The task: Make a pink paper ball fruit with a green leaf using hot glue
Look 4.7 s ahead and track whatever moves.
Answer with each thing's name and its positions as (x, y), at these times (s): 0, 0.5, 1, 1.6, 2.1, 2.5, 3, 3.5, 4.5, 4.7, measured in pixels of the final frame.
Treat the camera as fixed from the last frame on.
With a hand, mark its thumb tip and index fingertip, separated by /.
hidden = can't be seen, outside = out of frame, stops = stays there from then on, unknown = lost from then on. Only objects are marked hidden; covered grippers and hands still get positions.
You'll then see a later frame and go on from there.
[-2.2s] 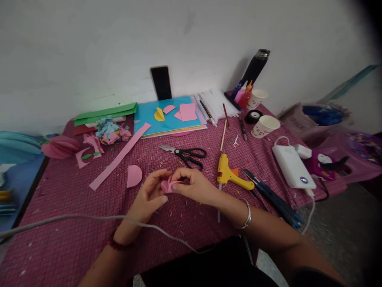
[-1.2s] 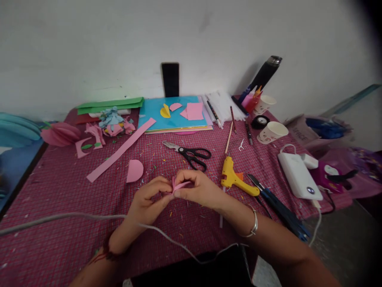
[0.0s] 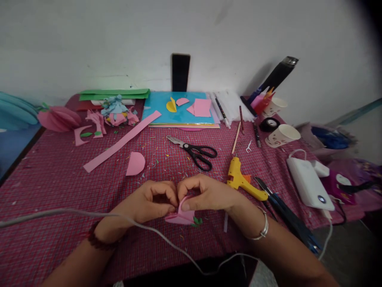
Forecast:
pink paper ball fruit with green leaf: (182, 214) (182, 197) (169, 183) (169, 182) (175, 178) (180, 179) (181, 179) (177, 181) (175, 175) (172, 179)
left hand: (178, 209)/(174, 212) (173, 196)/(175, 198) (173, 179)/(170, 183) (168, 181)/(171, 186) (169, 185)/(168, 195) (177, 195)/(170, 200) (176, 192)/(171, 196) (163, 185)/(160, 183) (166, 188)/(175, 188) (178, 193)/(174, 188)
right hand: (181, 212)/(185, 208) (181, 184)/(186, 182) (177, 189)/(174, 178) (172, 201)/(169, 179) (180, 177)/(181, 176) (182, 179)/(184, 177) (180, 179)/(182, 178) (184, 178)/(179, 180) (182, 180)/(177, 181) (180, 184)/(174, 183)

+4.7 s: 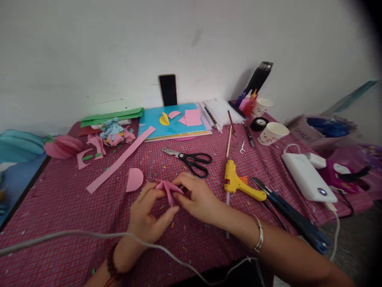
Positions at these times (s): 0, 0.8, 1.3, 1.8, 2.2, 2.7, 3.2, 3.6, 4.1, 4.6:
pink paper ball fruit with green leaf: (168, 190) (160, 192) (159, 191) (160, 193) (163, 193) (167, 196) (164, 192) stops
left hand: (174, 203)/(170, 199) (162, 191)/(156, 196) (159, 190)/(156, 194) (158, 190)/(152, 199) (158, 195)/(156, 204) (161, 198)/(163, 205) (162, 194)/(160, 204) (162, 195)/(164, 199) (158, 197)/(160, 202) (159, 198)/(163, 202)
right hand: (177, 195)/(170, 194) (171, 205)/(163, 185) (173, 203)/(162, 190) (174, 205)/(163, 193) (172, 196)/(169, 196) (182, 186)/(179, 192) (168, 213)/(167, 195) (173, 207)/(169, 197) (181, 186)/(180, 192) (177, 198)/(175, 200)

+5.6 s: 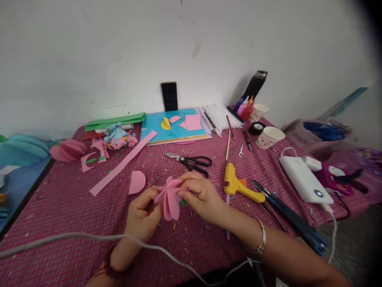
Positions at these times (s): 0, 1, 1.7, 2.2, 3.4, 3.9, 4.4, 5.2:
pink paper ball fruit with green leaf: (170, 198) (168, 189) (171, 189) (172, 189) (150, 195) (165, 206) (172, 201) (178, 200)
left hand: (165, 198)/(163, 208) (164, 196)/(166, 202) (163, 199)/(168, 201) (165, 200)/(171, 201) (150, 203)/(153, 216) (164, 207)/(169, 216) (165, 208)/(168, 219) (180, 196)/(177, 200)
right hand: (178, 191)/(179, 200) (171, 213)/(174, 192) (180, 190)/(173, 191) (176, 196)/(176, 194) (190, 189)/(182, 188) (170, 216)/(171, 208) (176, 206)/(177, 199) (187, 195)/(185, 200)

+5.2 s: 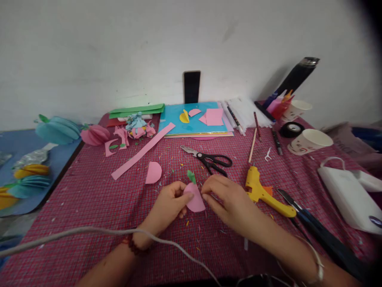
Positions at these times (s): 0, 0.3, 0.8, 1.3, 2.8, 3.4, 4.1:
stack of folded pink paper semicircles: (153, 172) (155, 169) (163, 175) (170, 177) (165, 183) (163, 194) (162, 192)
left hand: (197, 193)/(192, 196) (164, 175)/(162, 176) (159, 177)/(159, 181) (175, 186)/(165, 184) (161, 179)/(161, 178) (159, 208)/(158, 189) (150, 209)/(159, 208)
right hand: (205, 194)/(203, 199) (201, 218)/(193, 215) (199, 218)/(191, 213) (202, 215)/(193, 212) stops

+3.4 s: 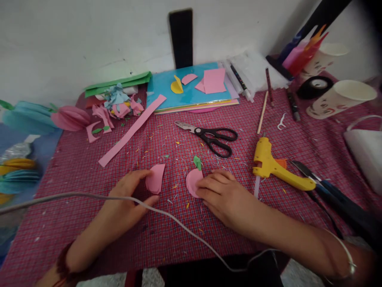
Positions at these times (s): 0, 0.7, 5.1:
yellow hot glue gun: (270, 163) (270, 163) (243, 187)
left hand: (155, 193)/(152, 173) (143, 195)/(154, 194) (193, 217)/(197, 210)
right hand: (203, 198)/(195, 195) (203, 198)/(195, 196) (240, 199)/(228, 192)

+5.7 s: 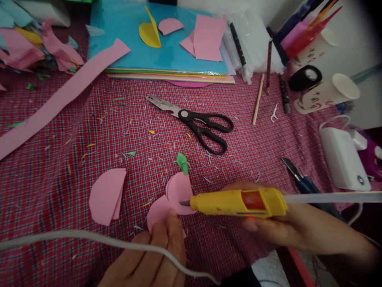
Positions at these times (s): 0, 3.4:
folded pink paper semicircle: (161, 215) (179, 200)
yellow hot glue gun: (242, 203) (279, 184)
left hand: (176, 250)/(182, 230) (154, 225)/(182, 214)
right hand: (240, 225)/(221, 212) (286, 203)/(260, 209)

